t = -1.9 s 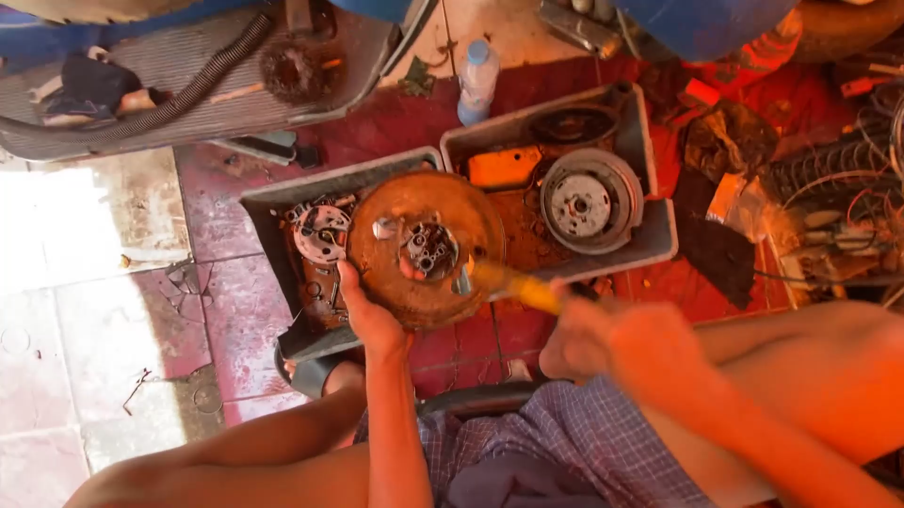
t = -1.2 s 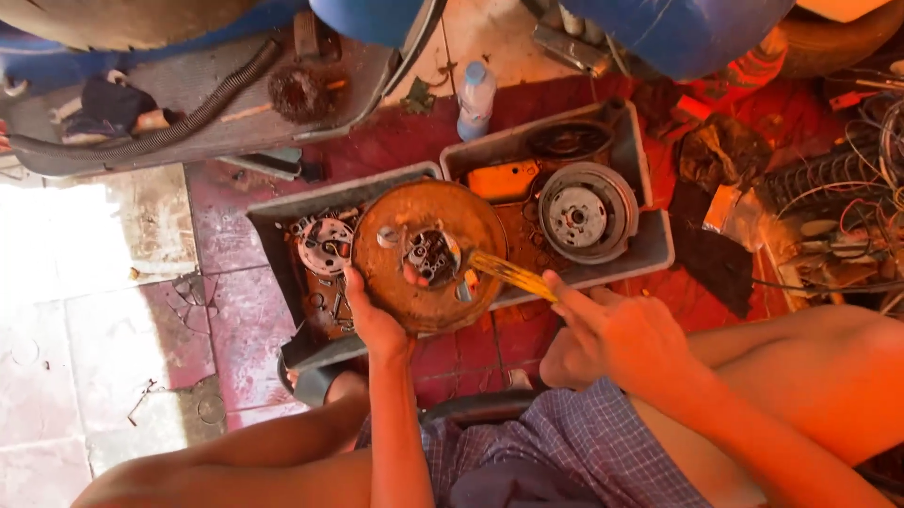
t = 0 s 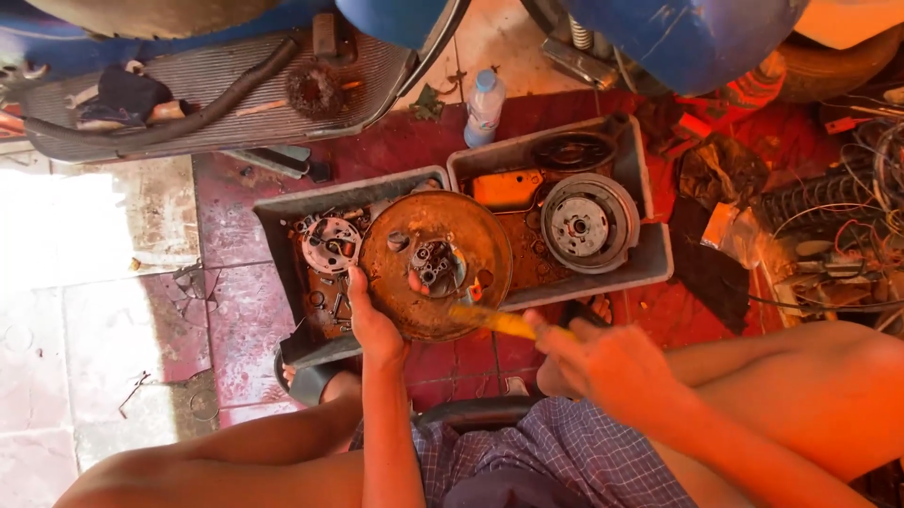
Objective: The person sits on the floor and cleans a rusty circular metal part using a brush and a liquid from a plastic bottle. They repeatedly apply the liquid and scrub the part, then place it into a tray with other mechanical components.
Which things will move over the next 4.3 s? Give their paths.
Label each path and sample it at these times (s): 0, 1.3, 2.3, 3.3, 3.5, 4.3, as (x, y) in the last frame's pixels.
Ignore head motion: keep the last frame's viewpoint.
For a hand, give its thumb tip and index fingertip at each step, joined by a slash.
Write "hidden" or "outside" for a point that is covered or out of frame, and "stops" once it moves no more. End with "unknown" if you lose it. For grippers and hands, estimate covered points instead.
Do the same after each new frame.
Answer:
rusty round metal plate: (435, 265) (440, 260) (429, 261) (433, 254) (430, 254) (474, 267)
yellow wire brush: (511, 325) (537, 269) (535, 282) (523, 269) (524, 276) (516, 241)
left hand: (347, 266)/(389, 251) (355, 268)/(392, 246) (341, 270)/(390, 254) (368, 273)/(391, 248) (361, 276)/(386, 249) (395, 267)/(438, 252)
right hand: (548, 351)/(537, 338) (581, 304)/(571, 251) (574, 313)/(566, 291) (547, 294)/(539, 277) (551, 305)/(542, 286) (544, 268)/(538, 252)

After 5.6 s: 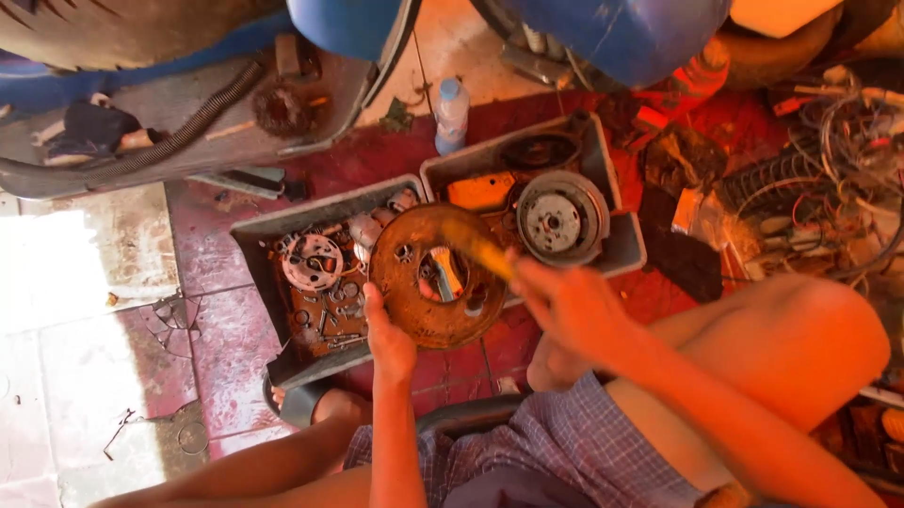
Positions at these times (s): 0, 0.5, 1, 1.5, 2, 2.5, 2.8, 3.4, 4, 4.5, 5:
rusty round metal plate: (438, 275) (433, 274) (438, 285) (449, 294) (454, 297) (477, 292) (480, 289) (467, 284) (469, 276) (422, 260) (462, 268)
yellow wire brush: (493, 258) (491, 268) (487, 259) (511, 273) (521, 262) (515, 258) (515, 251) (497, 244) (514, 225) (504, 251) (510, 228)
left hand: (370, 282)/(402, 264) (353, 288)/(401, 269) (377, 272)/(386, 260) (397, 301)/(394, 262) (393, 296)/(388, 270) (402, 286)/(453, 279) (404, 289)/(448, 271) (402, 284)/(408, 273) (416, 275)/(420, 262) (345, 286)/(404, 276) (386, 282)/(450, 283)
right hand: (520, 285)/(523, 287) (518, 295)/(520, 290) (513, 279)/(518, 283) (543, 278)/(539, 273) (557, 266)/(554, 261) (539, 269)/(535, 267) (534, 264)/(537, 264) (523, 265)/(520, 260) (537, 246)/(530, 236) (524, 270)/(521, 267) (527, 253)/(523, 255)

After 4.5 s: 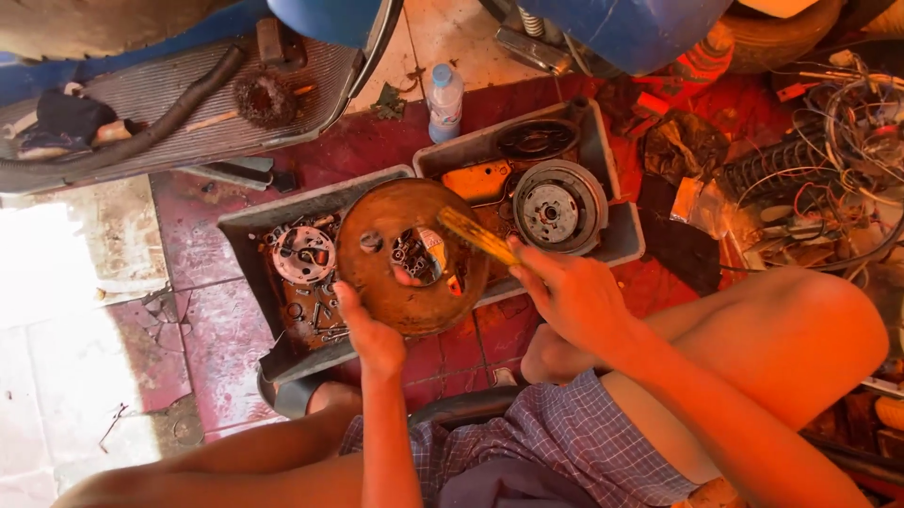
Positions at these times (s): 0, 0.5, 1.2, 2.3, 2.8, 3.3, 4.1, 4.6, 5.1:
rusty round metal plate: (412, 255) (453, 263) (401, 247) (390, 234) (383, 239) (438, 257) (460, 260) stops
yellow wire brush: (493, 246) (495, 222) (564, 248) (646, 267) (618, 245) (622, 253) stops
left hand: (334, 285)/(394, 273) (375, 281)/(441, 278) (319, 271)/(366, 247) (318, 256)/(344, 229) (308, 262)/(332, 240) (361, 275)/(385, 258) (345, 282)/(379, 240) (345, 281)/(382, 238) (339, 286)/(379, 239)
right hand: (517, 263)/(513, 260) (520, 245)/(515, 248) (564, 247)/(557, 245) (659, 295)/(655, 271) (634, 261)/(638, 245) (490, 223)/(460, 240) (517, 224)/(494, 235) (524, 220)/(495, 253) (517, 223)/(477, 246)

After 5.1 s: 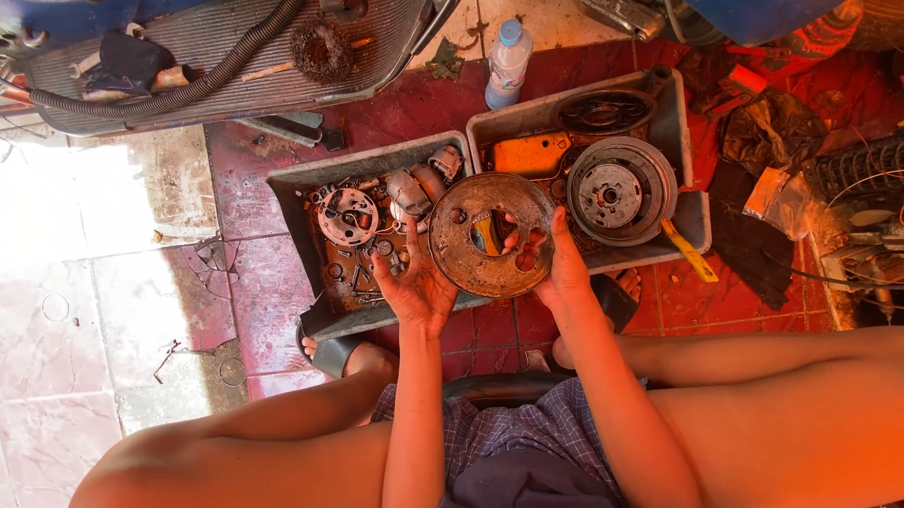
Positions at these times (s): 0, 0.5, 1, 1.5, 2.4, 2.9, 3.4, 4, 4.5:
rusty round metal plate: (493, 234) (485, 241) (433, 238) (417, 221) (462, 223) (463, 219) (468, 215) (492, 202) (500, 187)
plastic bottle with blue cap: (507, 65) (507, 65) (507, 65) (496, 53) (568, 219) (561, 207) (562, 217) (622, 219) (617, 237)
left hand: (371, 254)/(414, 208) (358, 242)/(434, 216) (328, 243)/(392, 221) (304, 261)/(378, 223) (400, 232)/(407, 223) (414, 227)/(435, 211) (409, 241)/(426, 235) (421, 224)/(438, 210) (445, 207)/(455, 195)
right hand: (564, 200)/(517, 222) (545, 197)/(525, 231) (504, 137)/(532, 126) (481, 64)/(503, 30) (504, 204)/(482, 200) (500, 204)/(481, 185) (501, 221)/(471, 198) (536, 196)/(524, 185) (534, 212)/(519, 200)

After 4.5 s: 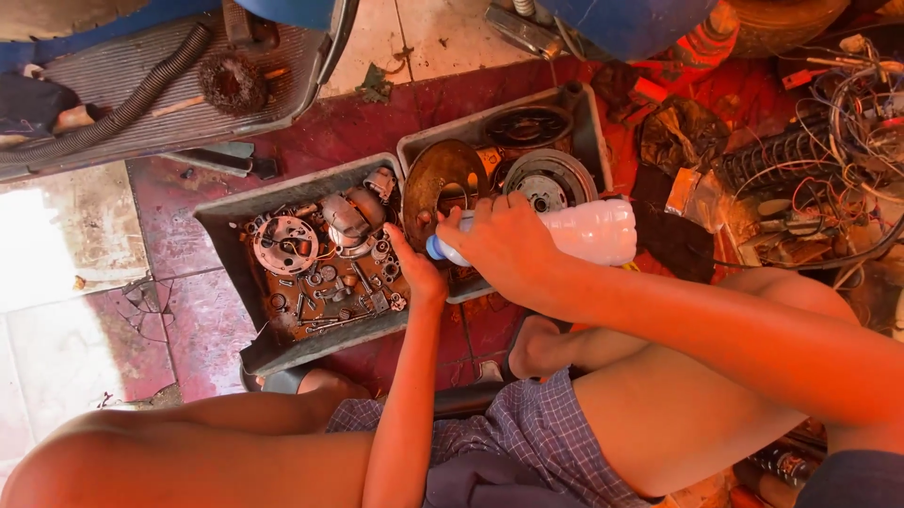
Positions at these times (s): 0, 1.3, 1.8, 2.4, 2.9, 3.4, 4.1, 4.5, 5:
rusty round metal plate: (445, 199) (436, 192) (425, 192) (428, 197) (457, 213) (468, 210) (468, 214) (470, 209) (447, 209)
plastic bottle with blue cap: (540, 237) (581, 205) (560, 230) (573, 202) (558, 173) (550, 201) (558, 200) (559, 218) (536, 187)
left hand: (392, 221)/(404, 209) (423, 242)/(388, 231) (413, 241)/(381, 229) (386, 237)/(375, 230) (403, 219)/(445, 220) (418, 205)/(421, 208) (415, 215)/(415, 211) (426, 207)/(419, 202) (388, 210)/(430, 204)
right hand: (471, 220)/(455, 209) (517, 186)/(505, 179) (503, 237)/(481, 208) (531, 209)/(501, 177) (523, 174)/(487, 139) (499, 208)/(469, 189) (498, 200)/(477, 176) (513, 217)/(481, 196) (514, 197)/(489, 167)

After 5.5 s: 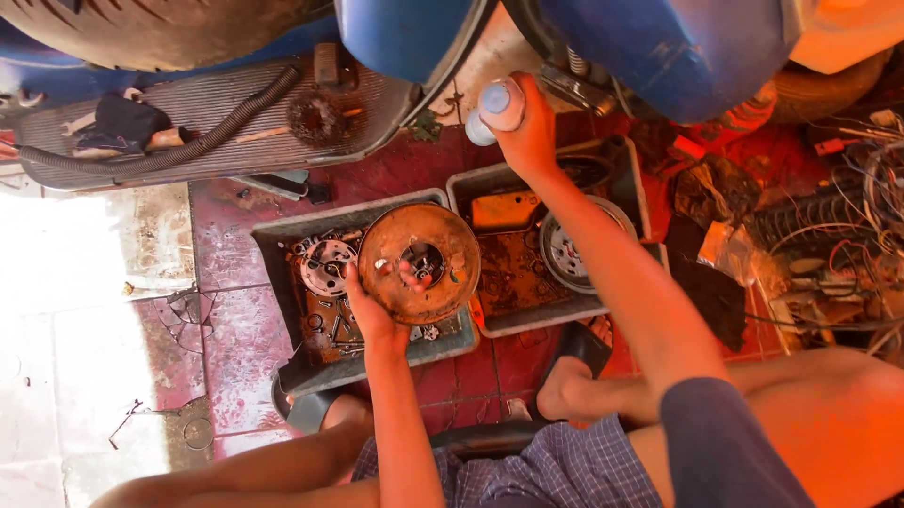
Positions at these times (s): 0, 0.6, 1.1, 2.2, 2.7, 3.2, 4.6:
rusty round metal plate: (420, 262) (399, 247) (422, 250) (483, 284) (461, 250) (464, 250) (483, 264)
plastic bottle with blue cap: (493, 111) (475, 131) stops
paintbrush with yellow and red handle: (476, 309) (476, 309) (530, 254) (510, 305) (515, 321) (565, 298) (613, 310)
left hand: (347, 265)/(386, 255) (315, 266)/(374, 255) (349, 256)/(395, 257) (376, 269)/(430, 261) (417, 241)/(419, 237) (423, 243)/(406, 231) (403, 254)/(450, 259)
right hand: (483, 115)/(501, 85) (454, 256)/(477, 232) (536, 263)/(545, 261) (531, 306)/(524, 309) (524, 324)/(515, 318) (574, 302)/(560, 291) (581, 299)/(583, 305)

